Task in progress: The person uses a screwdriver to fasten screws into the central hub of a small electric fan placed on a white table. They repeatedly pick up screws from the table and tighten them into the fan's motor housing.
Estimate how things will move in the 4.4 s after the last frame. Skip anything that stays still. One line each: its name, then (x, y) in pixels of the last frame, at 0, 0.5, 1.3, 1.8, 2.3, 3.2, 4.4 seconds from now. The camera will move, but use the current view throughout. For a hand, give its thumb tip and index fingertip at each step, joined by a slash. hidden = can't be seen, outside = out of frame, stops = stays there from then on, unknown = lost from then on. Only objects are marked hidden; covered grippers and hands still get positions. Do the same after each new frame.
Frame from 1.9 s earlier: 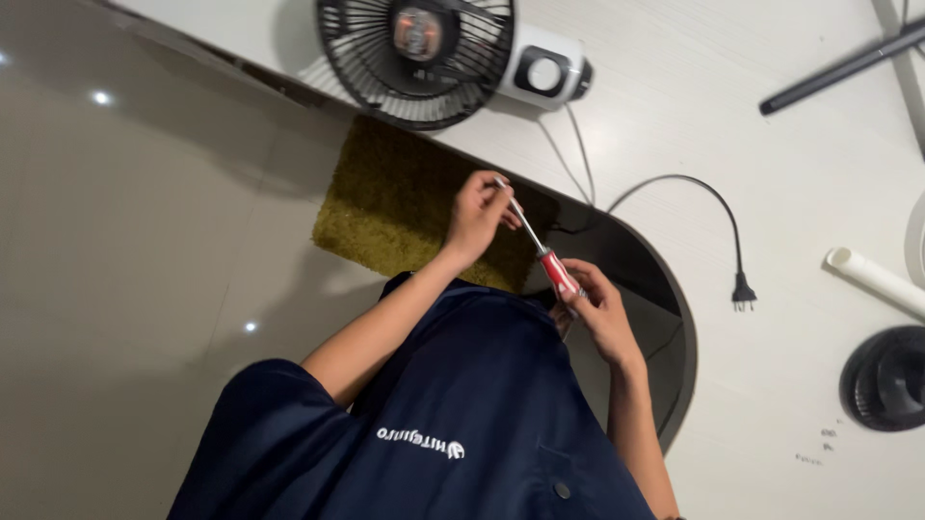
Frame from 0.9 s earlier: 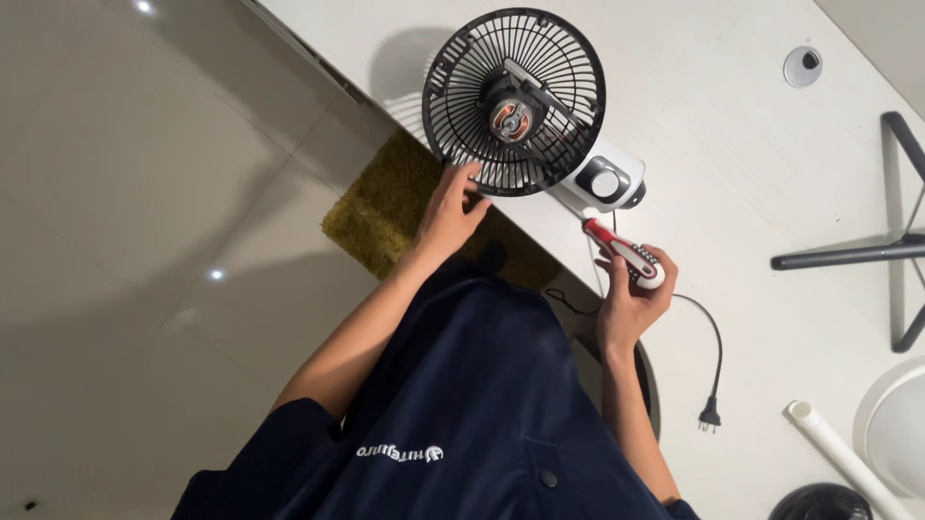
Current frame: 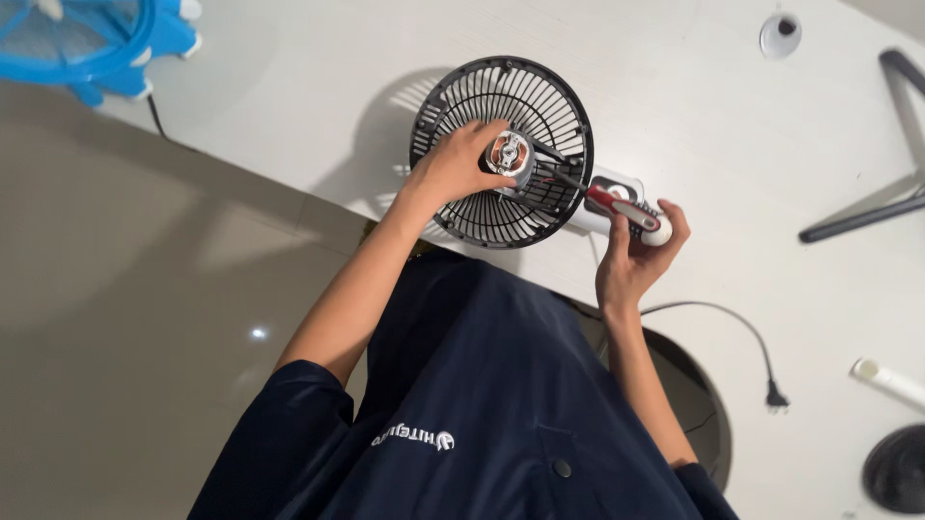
red and white screwdriver: (604, 198) (597, 197) (589, 191) (565, 153) (578, 148) (571, 135) (579, 134)
small black fan with white base: (509, 156) (501, 172) stops
left hand: (510, 187)/(505, 124) (500, 204)/(498, 136) (498, 207)/(494, 136) (500, 204)/(495, 137) (499, 202)/(496, 133) (558, 163)/(577, 118) (564, 164)/(580, 111)
right hand: (620, 216)/(661, 202) (611, 210)/(651, 202) (598, 203)/(637, 195) (557, 162)/(576, 128) (559, 155)/(575, 119) (578, 138)/(582, 116) (583, 135)/(596, 106)

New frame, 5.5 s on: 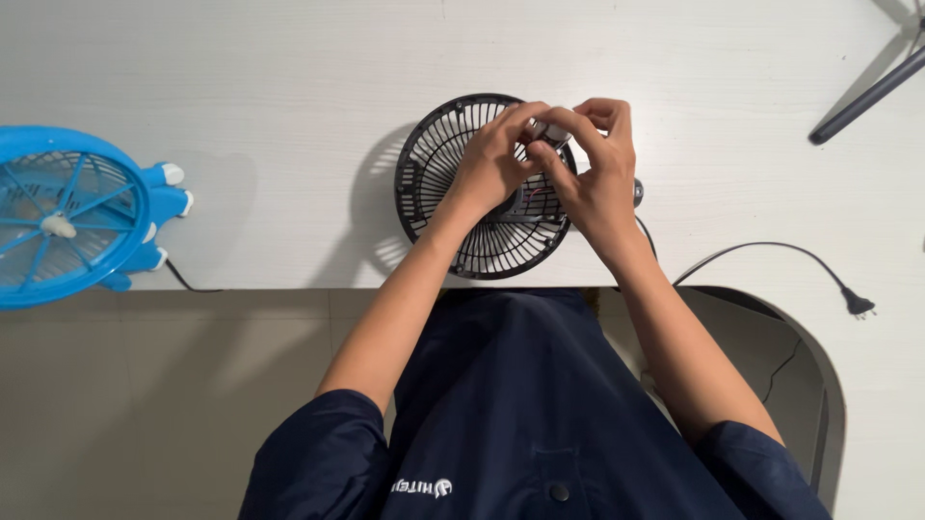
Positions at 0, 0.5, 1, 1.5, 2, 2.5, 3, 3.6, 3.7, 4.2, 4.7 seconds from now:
red and white screwdriver: (543, 133) (544, 131) (560, 122) (559, 124) (557, 129) (561, 130) (568, 129) (566, 126) (566, 124) (565, 128) (560, 137)
left hand: (544, 154)/(549, 106) (549, 155)/(548, 124) (551, 154)/(553, 118) (548, 157)/(551, 119) (546, 158)/(555, 124) (545, 160)/(555, 124) (554, 153)/(550, 121) (554, 151)/(549, 119) (554, 154)/(548, 120) (554, 153)/(548, 127) (549, 164)/(556, 133)
right hand: (539, 142)/(548, 112) (535, 141)/(549, 104) (550, 128)/(562, 90) (554, 131)/(565, 82) (557, 128)/(564, 86) (562, 131)/(566, 85) (545, 131)/(584, 76) (547, 132)/(568, 93) (547, 132)/(565, 95) (547, 132)/(564, 97) (557, 146)/(556, 101)

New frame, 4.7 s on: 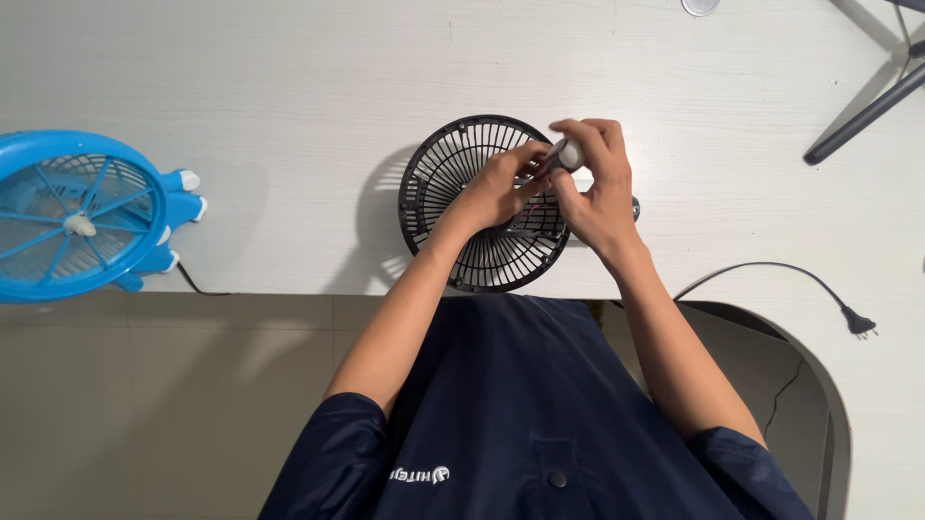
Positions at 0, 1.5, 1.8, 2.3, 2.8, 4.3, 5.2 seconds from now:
left hand: (548, 186)/(554, 156) (537, 176)/(537, 168) (536, 180)/(538, 171) (538, 183)/(538, 173) (541, 185)/(536, 173) stops
right hand: (554, 167)/(552, 126) (540, 168)/(545, 111) (541, 171)/(541, 117) (545, 171)/(549, 115) (536, 172)/(543, 128) (547, 172)/(560, 125) (548, 179)/(551, 137)

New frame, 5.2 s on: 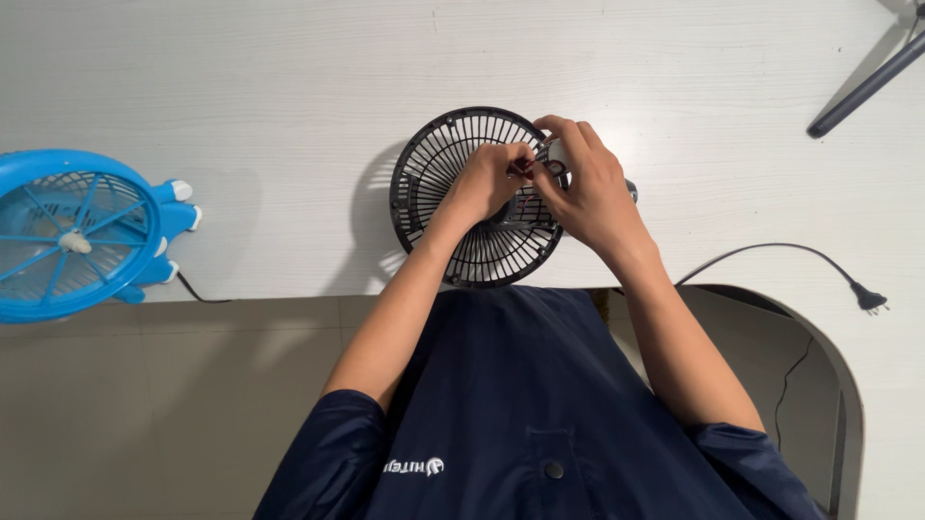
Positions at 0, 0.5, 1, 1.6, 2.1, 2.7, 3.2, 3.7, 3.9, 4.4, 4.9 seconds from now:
red and white screwdriver: (536, 162) (540, 162) (540, 161) (529, 167) (531, 165) (534, 158) (531, 159) (564, 162) (601, 161) (698, 201) (705, 244)
small black fan with white base: (484, 196) (484, 196) (484, 195) (482, 196) (483, 194) (479, 194) (476, 194) (479, 192) (483, 192) (398, 255) (398, 255)
left hand: (529, 176)/(528, 172) (532, 177)/(528, 173) (531, 177)/(530, 171) (526, 173)/(525, 170) (528, 173)/(518, 174) (524, 173)/(519, 172) (524, 173)/(521, 168) (537, 196)/(534, 154) (524, 199)/(519, 159) (553, 221)/(551, 173) (560, 228)/(563, 217)
right hand: (536, 170)/(537, 127) (541, 168)/(541, 125) (539, 167)/(539, 126) (526, 175)/(527, 132) (536, 181)/(533, 111) (535, 172)/(545, 101) (535, 174)/(541, 107) (568, 163)/(581, 100) (626, 157)/(636, 99) (794, 212)/(813, 167) (796, 263)/(810, 230)

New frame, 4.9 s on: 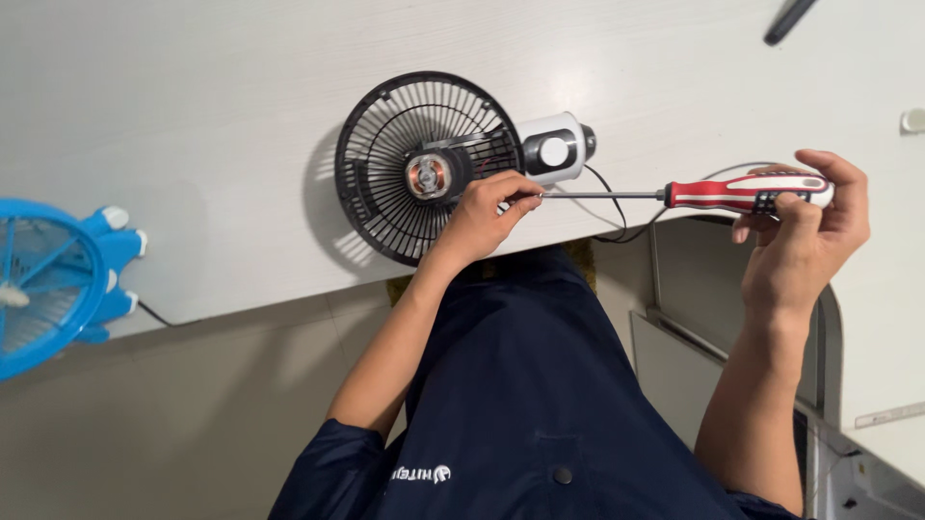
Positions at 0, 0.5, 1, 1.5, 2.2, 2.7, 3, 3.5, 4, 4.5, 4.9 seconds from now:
red and white screwdriver: (691, 195) (654, 247) (611, 351) (732, 438) (777, 398) (774, 396) (778, 392) (779, 398) (832, 417) (908, 502) (736, 294)
small silver screw: (541, 195) (545, 210) (617, 282) (661, 345) (763, 333) (824, 323) (825, 317) (820, 322) (859, 332) hidden hidden
left hand: (539, 202)/(540, 190) (531, 208)/(537, 202) (596, 268)/(601, 265) (639, 326)/(635, 322) (735, 321)/(738, 316) (798, 315)/(794, 306) (800, 308)/(793, 301) (797, 313)/(792, 308) (741, 343)/(712, 344) (579, 333)/(576, 329) (533, 290)/(523, 297)
right hand: (789, 200)/(799, 162) (721, 265)/(715, 242) (599, 381)/(615, 354) (705, 439)/(711, 444) (754, 397)/(770, 407) (752, 395)/(767, 407) (756, 390)/(771, 402) (757, 396)/(772, 408) (803, 415)/(821, 428) (883, 488)/(908, 502) (710, 312)/(720, 303)

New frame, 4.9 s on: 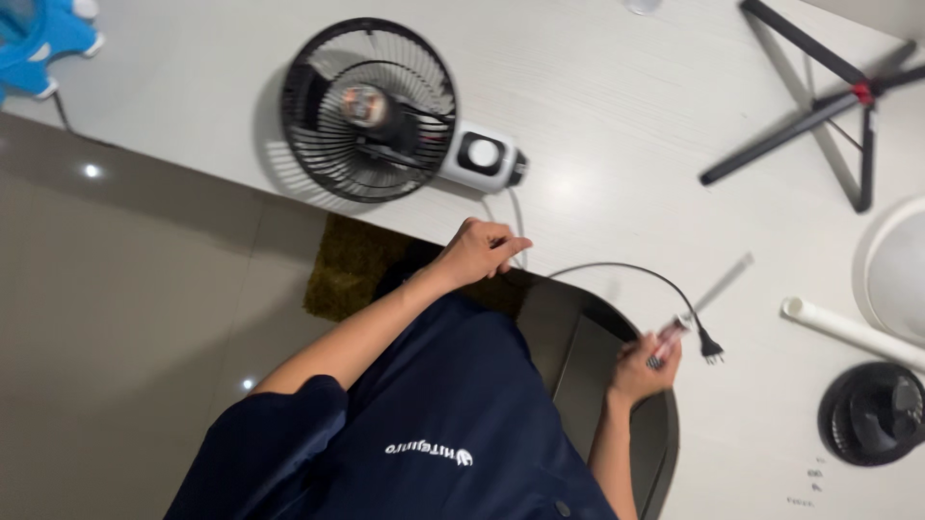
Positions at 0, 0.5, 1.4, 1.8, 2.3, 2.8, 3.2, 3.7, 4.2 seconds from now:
red and white screwdriver: (679, 326) (517, 152) (400, 73) (389, 69) (393, 63) (374, 54) (368, 44) (363, 29) (355, 20)
small black fan with white base: (379, 116) (379, 116) (396, 39) (389, 36) (386, 37) (381, 38) (357, 28) (370, 33) (379, 29)
left hand: (527, 243)/(511, 249) (321, 73)/(318, 61) (357, 90)/(344, 72) (355, 85)/(342, 67) (358, 85)/(346, 68) (361, 86)/(349, 66) (369, 66)/(350, 23) (419, 87)/(426, 41) (422, 91)/(426, 61)
right hand: (652, 335)/(662, 331) (526, 177)/(533, 159) (414, 100)/(416, 52) (397, 86)/(388, 36) (399, 79)/(395, 27) (369, 73)/(384, 15) (372, 58)/(367, 12) (381, 36)/outside (377, 34)/outside

